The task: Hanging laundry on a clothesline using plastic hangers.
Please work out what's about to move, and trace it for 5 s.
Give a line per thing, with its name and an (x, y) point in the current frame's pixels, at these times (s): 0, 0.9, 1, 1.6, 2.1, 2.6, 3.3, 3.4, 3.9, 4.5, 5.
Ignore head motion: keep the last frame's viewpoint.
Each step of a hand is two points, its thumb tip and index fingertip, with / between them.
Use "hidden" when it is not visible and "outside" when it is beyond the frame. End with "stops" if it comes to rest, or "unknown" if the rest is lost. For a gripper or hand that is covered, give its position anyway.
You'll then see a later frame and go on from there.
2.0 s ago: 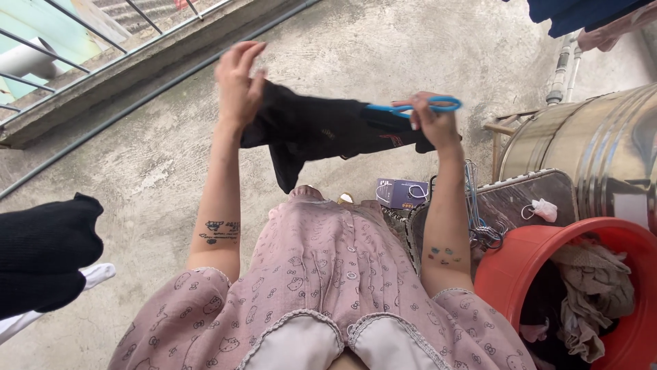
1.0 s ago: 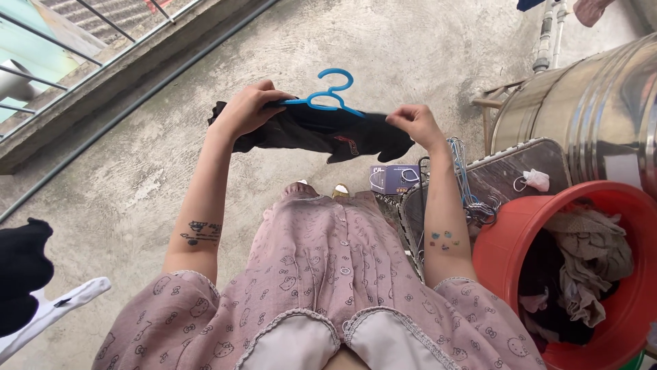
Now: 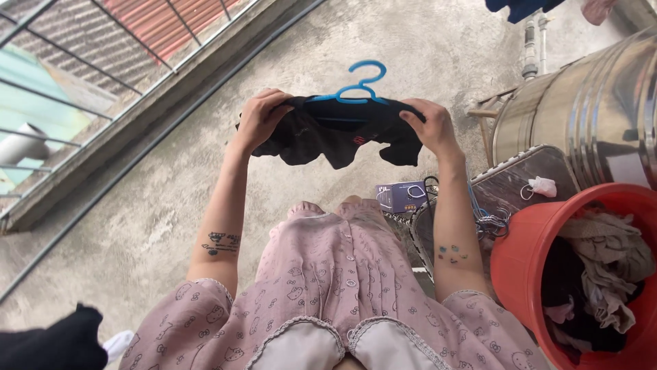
black T-shirt with red logo: (334, 134) outside outside outside outside outside outside outside outside outside outside
blue plastic hanger: (355, 94) outside outside outside hidden hidden hidden hidden hidden hidden hidden
left hand: (291, 104)/(296, 99) outside outside outside outside outside outside outside outside outside outside
right hand: (400, 110)/(398, 103) outside outside outside outside outside outside outside (495, 35)/(495, 27) (619, 28)/(630, 19) outside

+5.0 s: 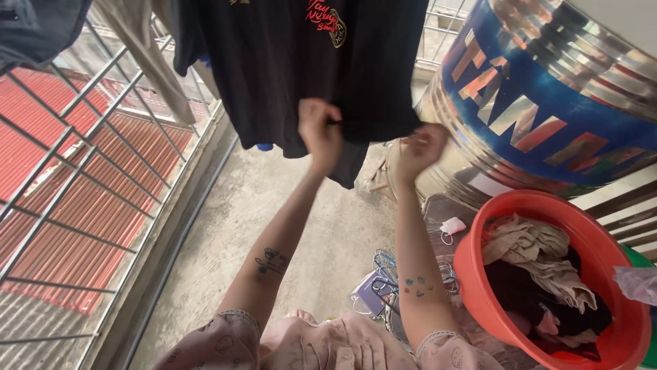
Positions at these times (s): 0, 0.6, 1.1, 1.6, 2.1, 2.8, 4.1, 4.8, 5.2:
black T-shirt with red logo: (313, 77) (329, 93) (341, 92) (350, 104) (343, 122) (368, 151) (348, 163) (329, 146) (329, 137)
left hand: (333, 122)/(335, 118) (325, 151)/(327, 151) (298, 144)/(291, 131) (323, 203)/(327, 193) (316, 189)/(313, 180) (293, 171)/(305, 182) (255, 221)/(264, 223) (264, 227)/(261, 216) (214, 225)/(212, 220)
right hand: (417, 133)/(419, 131) (355, 145)/(380, 118) (404, 131)/(409, 123) (433, 149)/(433, 145) (352, 174)/(347, 184) (408, 209)/(404, 209) (435, 207)/(431, 207) (340, 216)/(336, 218) (399, 195)/(394, 195)

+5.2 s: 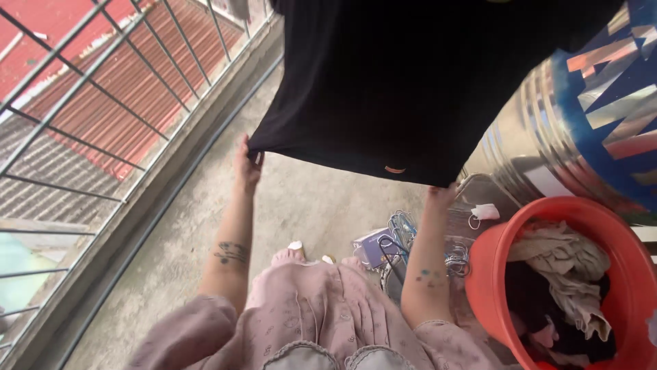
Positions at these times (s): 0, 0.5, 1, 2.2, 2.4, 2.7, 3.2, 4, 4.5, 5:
black T-shirt with red logo: (395, 77) (389, 81) (380, 74) stops
black shorts: (529, 293) (529, 293) (529, 293) (529, 293) (529, 293) (529, 293) (528, 277) (574, 318) (588, 271) (299, 295)
left hand: (249, 138)/(248, 131) (242, 132)/(241, 124) (262, 139)/(259, 140) (449, 266)/(455, 265) (461, 270)/(467, 268) (447, 287)/(448, 284) (434, 276)/(440, 271) (503, 297)/(519, 275) (473, 267)/(488, 246) (271, 294)/(226, 300)
right hand: (445, 165)/(440, 164) (451, 172)/(447, 179) (432, 176)/(423, 173) (513, 304)/(511, 299) (529, 295)/(532, 293) (510, 252)/(552, 246) (524, 287)/(533, 284) (562, 322)/(554, 328) (528, 282)/(550, 261) (333, 258)/(320, 243)

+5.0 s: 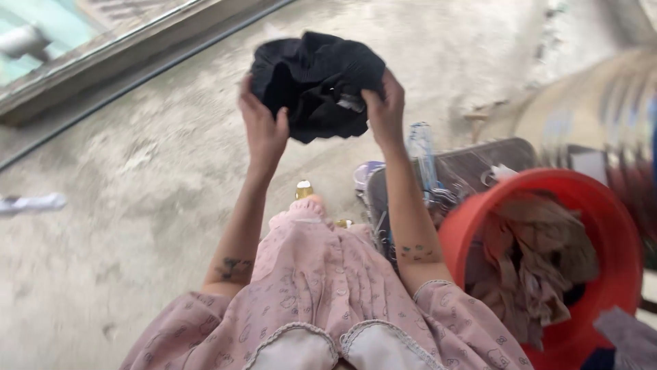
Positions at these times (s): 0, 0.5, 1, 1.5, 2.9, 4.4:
black shorts: (318, 87) (299, 137) (301, 131) (310, 158) (287, 157) (291, 143)
black plastic hanger: (406, 186) (406, 186) (406, 186) (406, 186) (330, 145) (280, 102)
left hand: (288, 108)/(251, 77) (252, 146)/(264, 130) (236, 126)/(236, 122) (306, 134)/(305, 133) (247, 124)/(247, 112) (243, 108)/(242, 110)
right hand: (363, 88)/(360, 64) (338, 115)/(319, 100) (367, 126)/(353, 122) (396, 185)/(412, 177) (339, 136)/(324, 152) (336, 135)/(342, 132)

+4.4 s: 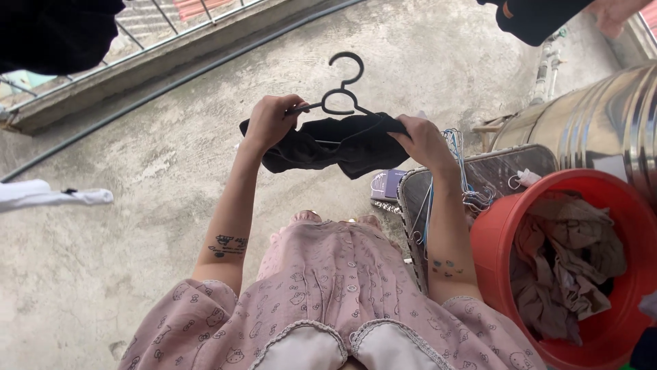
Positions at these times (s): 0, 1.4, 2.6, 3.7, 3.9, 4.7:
black shorts: (334, 144) outside outside stops
black plastic hanger: (339, 102) outside hidden hidden hidden hidden
beige garment: (583, 226) (583, 226) (583, 226) (583, 226) (583, 226) (618, 214)
left hand: (304, 107)/(302, 109) outside outside (430, 185)/(433, 186) (428, 174)/(432, 174) (445, 198)/(454, 178)
right hand: (391, 132)/(395, 130) outside (563, 16)/(581, 0) (506, 250)/(513, 250) (527, 241)/(541, 240) (583, 205)/(610, 221)

